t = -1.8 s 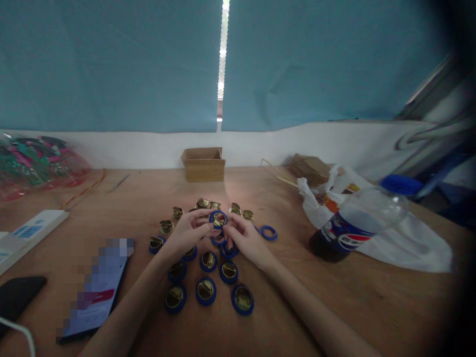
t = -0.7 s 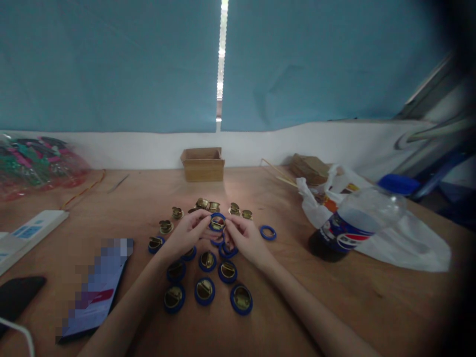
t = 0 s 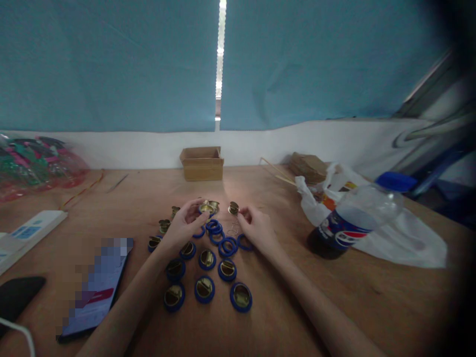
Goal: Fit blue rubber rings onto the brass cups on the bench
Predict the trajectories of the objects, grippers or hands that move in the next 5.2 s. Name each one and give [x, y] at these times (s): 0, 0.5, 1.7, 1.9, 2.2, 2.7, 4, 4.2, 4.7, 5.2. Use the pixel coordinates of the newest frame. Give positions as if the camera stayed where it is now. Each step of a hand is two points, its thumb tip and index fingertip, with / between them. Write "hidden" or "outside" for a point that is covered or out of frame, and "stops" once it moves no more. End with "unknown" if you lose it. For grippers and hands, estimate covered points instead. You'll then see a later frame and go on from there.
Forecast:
brass cup: [205, 210] [206, 215] [210, 223] [210, 223] [211, 222] [210, 222] [211, 216] [215, 221] [212, 226] [212, 226]
blue rubber ring: [205, 213] [205, 217] [210, 221] [210, 220] [211, 220] [210, 220] [209, 216] [213, 221] [216, 225] [216, 225]
left hand: [210, 212]/[207, 201] [209, 209]/[207, 201] [212, 213]/[212, 206] [212, 212]/[212, 206] [211, 212]/[211, 206] [212, 211]/[211, 206] [217, 224]/[209, 209] [221, 229]/[211, 209] [225, 234]/[218, 213] [225, 234]/[219, 212]
right hand: [239, 215]/[238, 216] [232, 222]/[238, 218] [234, 223]/[234, 216] [234, 223]/[233, 219] [234, 223]/[234, 219] [235, 223]/[234, 216] [231, 214]/[231, 219] [230, 214]/[231, 219] [226, 219]/[227, 221] [223, 221]/[225, 224]

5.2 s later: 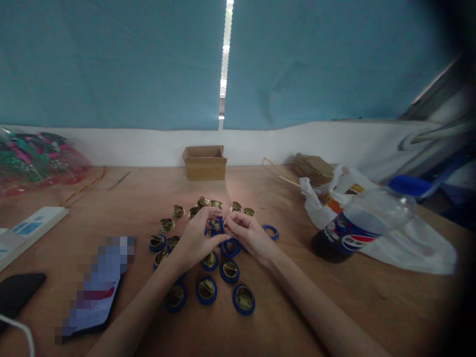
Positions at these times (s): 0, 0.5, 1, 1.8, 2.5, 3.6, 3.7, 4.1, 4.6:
left hand: [228, 235]/[222, 212] [224, 233]/[226, 212] [221, 231]/[223, 215] [220, 233]/[222, 218] [221, 235]/[222, 222] [217, 229]/[229, 216] stops
right hand: [227, 222]/[228, 225] [224, 223]/[225, 227] [224, 227]/[226, 232] [226, 230]/[227, 235] [226, 232]/[230, 240] [231, 234]/[220, 236] [232, 234]/[220, 235] [233, 235]/[220, 234] [228, 235]/[218, 238]

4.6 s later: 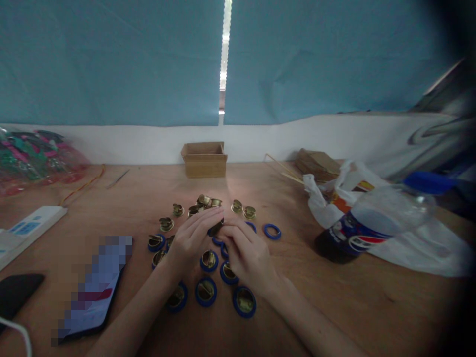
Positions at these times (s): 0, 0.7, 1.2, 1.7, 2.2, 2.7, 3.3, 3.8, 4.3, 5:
blue rubber ring: [213, 230] [214, 230] hidden hidden hidden hidden hidden [212, 227] [214, 227] [221, 224]
right hand: [228, 236]/[216, 239] [224, 229]/[223, 235] [227, 225]/[228, 237] [226, 225]/[227, 238] [228, 226]/[222, 233] [229, 226]/[224, 235] [229, 225]/[224, 235] [223, 233]/[220, 237] [214, 241]/[212, 238] [220, 221]/[228, 229]

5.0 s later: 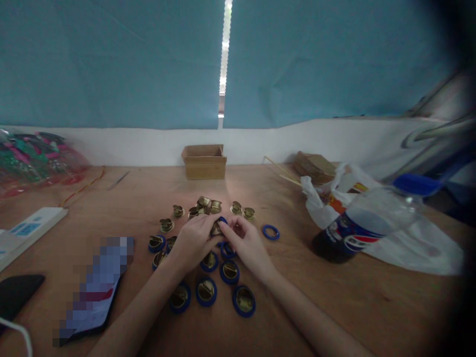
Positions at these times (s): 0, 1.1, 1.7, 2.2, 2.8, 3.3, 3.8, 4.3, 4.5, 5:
brass cup: [218, 228] [184, 219] [184, 224] [183, 228] [183, 228] hidden hidden hidden hidden hidden
blue rubber ring: [221, 224] [184, 222] [184, 227] [183, 230] [183, 230] hidden hidden hidden hidden hidden
brass cup: [178, 211] [178, 211] [178, 211] [177, 211] [175, 210] [194, 210] [211, 217] [221, 220] [223, 218] [221, 214]
blue rubber ring: hidden [216, 227] [216, 227] [216, 227] [216, 226] [219, 223] [222, 217] stops
left hand: [221, 233]/[223, 216] [194, 219]/[181, 218] [194, 228]/[186, 224] [180, 206]/[177, 206] [181, 209]/[180, 208] [202, 212]/[200, 199] [215, 222]/[216, 213] [220, 231]/[220, 214] [218, 224]/[220, 207] [216, 217]/[219, 207]
right hand: [220, 222]/[228, 230] [231, 217]/[233, 228] [220, 235]/[211, 225] [217, 234]/[212, 230] [218, 233]/[212, 226] [221, 229]/[216, 225] [222, 227]/[221, 223] [219, 228]/[222, 210] [221, 227]/[221, 209] [226, 221]/[225, 209]

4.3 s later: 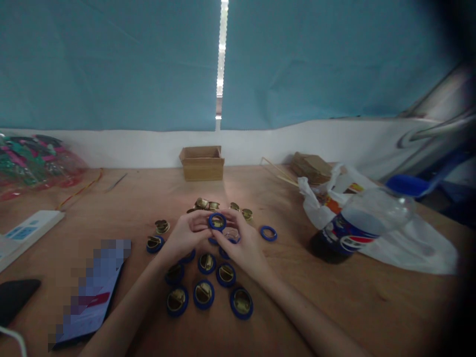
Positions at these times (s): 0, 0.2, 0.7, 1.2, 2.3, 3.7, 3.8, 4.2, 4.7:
brass cup: [216, 223] [218, 221] [217, 217] [221, 221] [219, 227] [203, 216] [205, 215] [208, 219] [209, 219]
blue rubber ring: [216, 221] [218, 220] [217, 218] [221, 220] [219, 224] [203, 213] [205, 213] [209, 217] [209, 219]
left hand: [218, 233]/[217, 216] [215, 226]/[217, 209] [213, 219]/[217, 209] [221, 223]/[223, 216] [216, 226]/[219, 219] [202, 208]/[201, 204] [204, 209]/[202, 205] [209, 212]/[207, 208] [211, 214]/[210, 211]
right hand: [216, 230]/[219, 212] [218, 229]/[218, 211] [223, 223]/[222, 210] [227, 222]/[222, 214] [227, 219]/[223, 223] [226, 221]/[224, 224] [222, 223]/[222, 226] [222, 223]/[224, 228] [226, 218]/[227, 224]

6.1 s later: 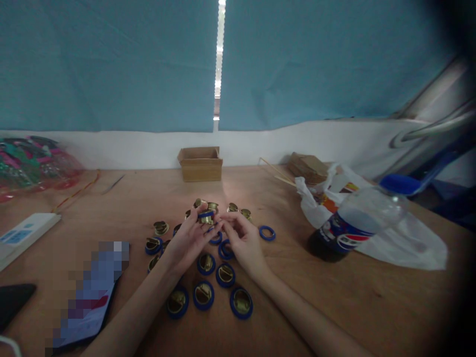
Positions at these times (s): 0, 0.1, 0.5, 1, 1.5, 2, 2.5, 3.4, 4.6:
brass cup: [207, 219] [207, 219] [203, 217] [209, 218] [213, 219] [220, 229] stops
blue rubber ring: [206, 215] [206, 215] [203, 214] [209, 219] [210, 219] [219, 229] [220, 230] [222, 232] [217, 234]
left hand: [199, 207]/[207, 203] [198, 207]/[207, 204] [196, 205]/[205, 202] [204, 210]/[209, 209] [217, 232]/[207, 209] [229, 243]/[218, 218] [229, 246]/[219, 219] [228, 243]/[221, 222] [218, 220]/[224, 225]
right hand: [224, 221]/[220, 219] [224, 220]/[221, 219] [226, 219]/[222, 217] [220, 223]/[216, 231] [232, 210]/[237, 224] [229, 218]/[228, 228] [225, 226]/[229, 231] [226, 232]/[234, 236] [220, 225]/[223, 236]

